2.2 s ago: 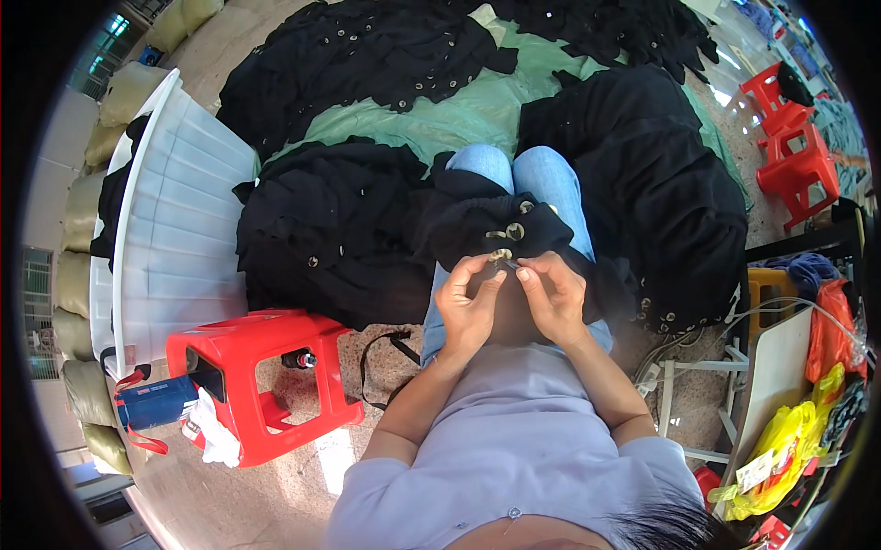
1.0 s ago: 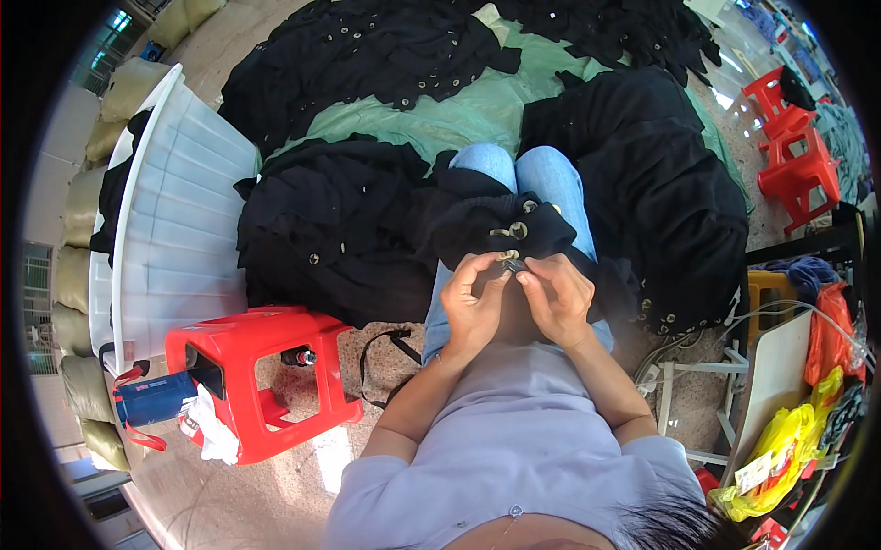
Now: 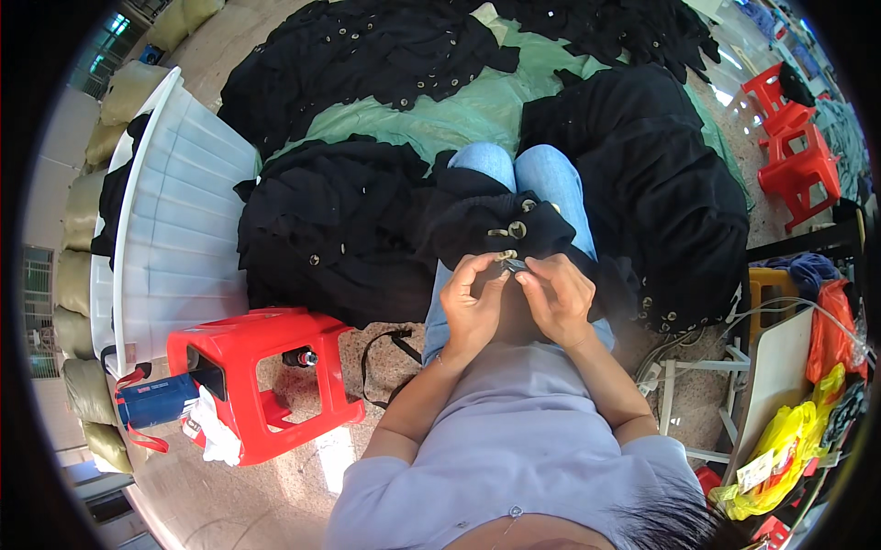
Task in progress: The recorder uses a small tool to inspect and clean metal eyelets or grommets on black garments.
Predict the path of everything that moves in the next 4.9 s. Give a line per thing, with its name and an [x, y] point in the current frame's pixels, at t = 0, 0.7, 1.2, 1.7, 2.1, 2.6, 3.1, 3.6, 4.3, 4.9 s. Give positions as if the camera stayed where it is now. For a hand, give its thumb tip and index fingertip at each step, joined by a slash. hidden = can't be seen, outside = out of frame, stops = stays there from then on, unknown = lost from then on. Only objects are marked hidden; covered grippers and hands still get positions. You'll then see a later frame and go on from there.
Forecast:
small thread snips: [516, 265] [530, 254] [570, 227] [533, 270] [530, 268] [532, 268] [533, 274] [528, 269] [535, 254] [516, 264]
left hand: [502, 271]/[497, 258] [517, 279]/[499, 249] [510, 280]/[509, 267] [514, 278]/[511, 268] [513, 277]/[509, 267] [515, 279]/[512, 270] [509, 277]/[508, 266] [512, 276]/[505, 242] [501, 268]/[495, 253] [506, 269]/[500, 254]
right hand: [518, 274]/[532, 263] [521, 260]/[522, 254] [553, 220]/[565, 202] [536, 279]/[546, 264] [534, 277]/[544, 262] [534, 276]/[543, 263] [536, 278]/[534, 255] [534, 270]/[531, 257] [536, 262]/[537, 249] [524, 273]/[530, 263]

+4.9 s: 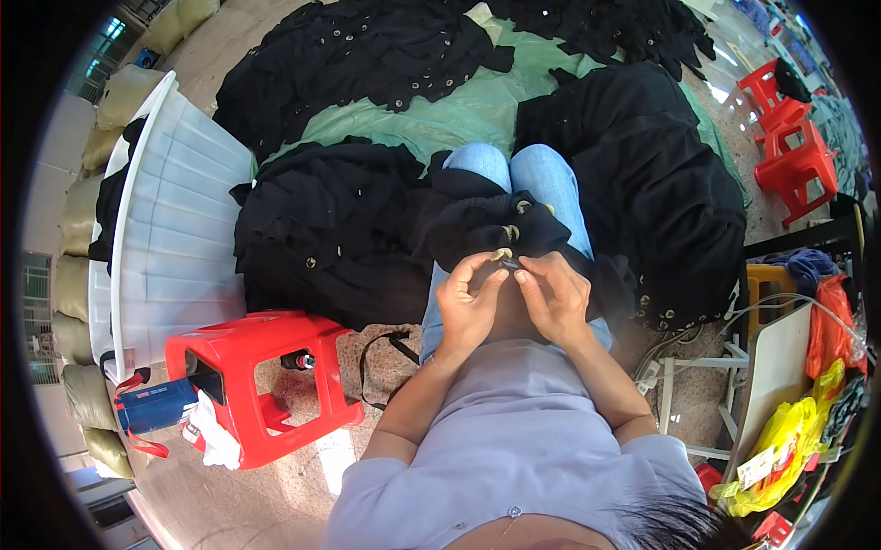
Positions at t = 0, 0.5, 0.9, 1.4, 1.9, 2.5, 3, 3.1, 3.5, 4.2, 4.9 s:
black buttoned cardigan: [498, 238] [498, 238] [498, 237] [505, 249] [509, 249] [553, 228] [603, 58] [631, 55] [694, 160] [642, 160] [642, 160]
black buttoned cardigan: [328, 227] [328, 227] [328, 227] [328, 227] [328, 227] [328, 227] [328, 227] [328, 227] [328, 227] [328, 227] [345, 232]
small thread snips: [512, 264] [519, 259] [511, 267] [585, 238] [575, 191] [659, 166] hidden hidden hidden hidden hidden
left hand: [503, 270]/[496, 255] [503, 270]/[497, 256] [503, 271]/[496, 258] [564, 360]/[583, 340] [430, 243]/[419, 215] [407, 255]/[408, 248] outside outside outside [414, 251]/[411, 244] [327, 260]/[303, 265]
right hand: [520, 273]/[527, 263] [524, 269]/[532, 264] [519, 274]/[525, 266] [576, 234]/[580, 224] [557, 184]/[561, 179] [636, 171]/[641, 163] unknown

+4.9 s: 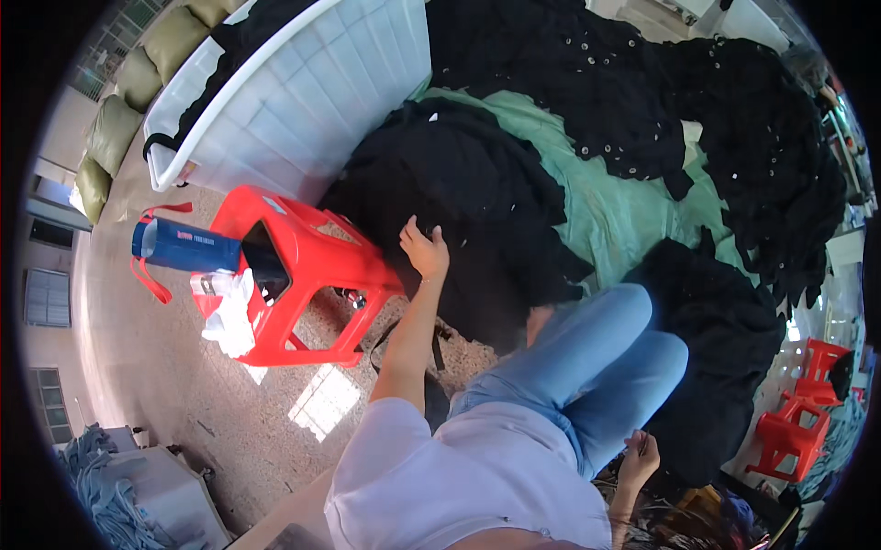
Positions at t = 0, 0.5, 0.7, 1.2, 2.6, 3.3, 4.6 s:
black buttoned cardigan: [461, 213] [461, 210] [469, 220] [626, 286] [573, 362] [586, 356] [582, 368]
small thread snips: hidden hidden hidden hidden [698, 406] [579, 341] [621, 364]
left hand: [436, 230]/[414, 217] [472, 195]/[473, 205] [478, 194]/[473, 205] unknown
right hand: [637, 431]/[633, 435] [650, 416]/[647, 416] [647, 387]/[646, 383] [646, 457]/[724, 357] [689, 403]/[702, 399] [577, 350]/[584, 345] [619, 363]/[627, 349]

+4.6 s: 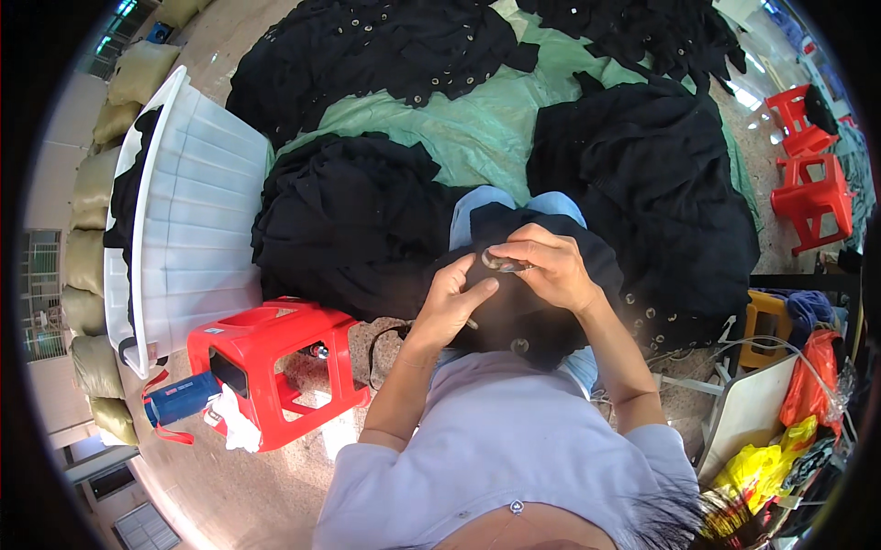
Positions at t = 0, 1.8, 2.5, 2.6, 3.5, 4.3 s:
small thread snips: [509, 265] [515, 267] [515, 267] [515, 267] [542, 247] [577, 232]
right hand: [512, 264]/[498, 249] [516, 272]/[524, 269] [518, 274]/[527, 268] [517, 273]/[526, 267] [537, 256]/[543, 246] [560, 222]/[569, 213]

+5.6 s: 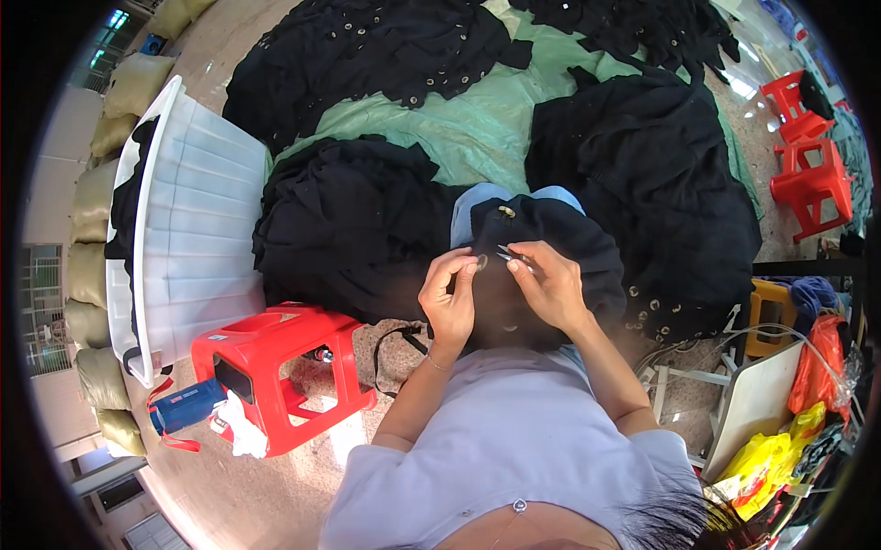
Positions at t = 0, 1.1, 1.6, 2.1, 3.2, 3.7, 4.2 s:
black buttoned cardigan: [530, 268] [521, 271] [524, 270] [523, 269] [523, 268] [523, 268] [517, 283]
small thread snips: [512, 256] [529, 245] [505, 269] [523, 259] [511, 267] [511, 273] [526, 299]
left hand: [472, 261]/[473, 260] [474, 264]/[470, 249] [484, 272]/[490, 262] [495, 273]/[492, 255] [494, 273]/[494, 258] [496, 281]/[495, 267] [500, 314]/[503, 291]
right hand: [513, 264]/[516, 249] [516, 252]/[522, 233] [514, 270]/[498, 254] [508, 260]/[508, 260] [515, 274]/[520, 262] [513, 278]/[521, 272] [506, 321]/[511, 279]

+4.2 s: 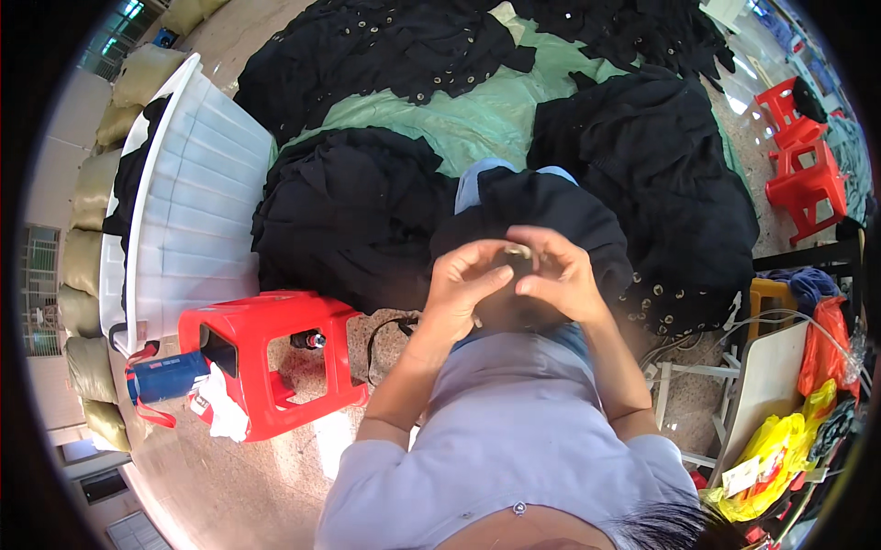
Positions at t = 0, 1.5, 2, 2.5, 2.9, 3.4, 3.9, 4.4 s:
small thread snips: [535, 258] [517, 281] [539, 261] [541, 277] [536, 266] [520, 276] stops
left hand: [509, 272]/[512, 249] [506, 282]/[504, 277] [508, 281]/[508, 275] [508, 290]/[500, 270] [506, 286]/[503, 270] [498, 281]/[499, 265] stops
right hand: [515, 280]/[520, 239] [518, 290]/[524, 272] [533, 276]/[548, 256] [520, 274]/[524, 277] [520, 267]/[520, 259] [526, 283]/[532, 273] stops

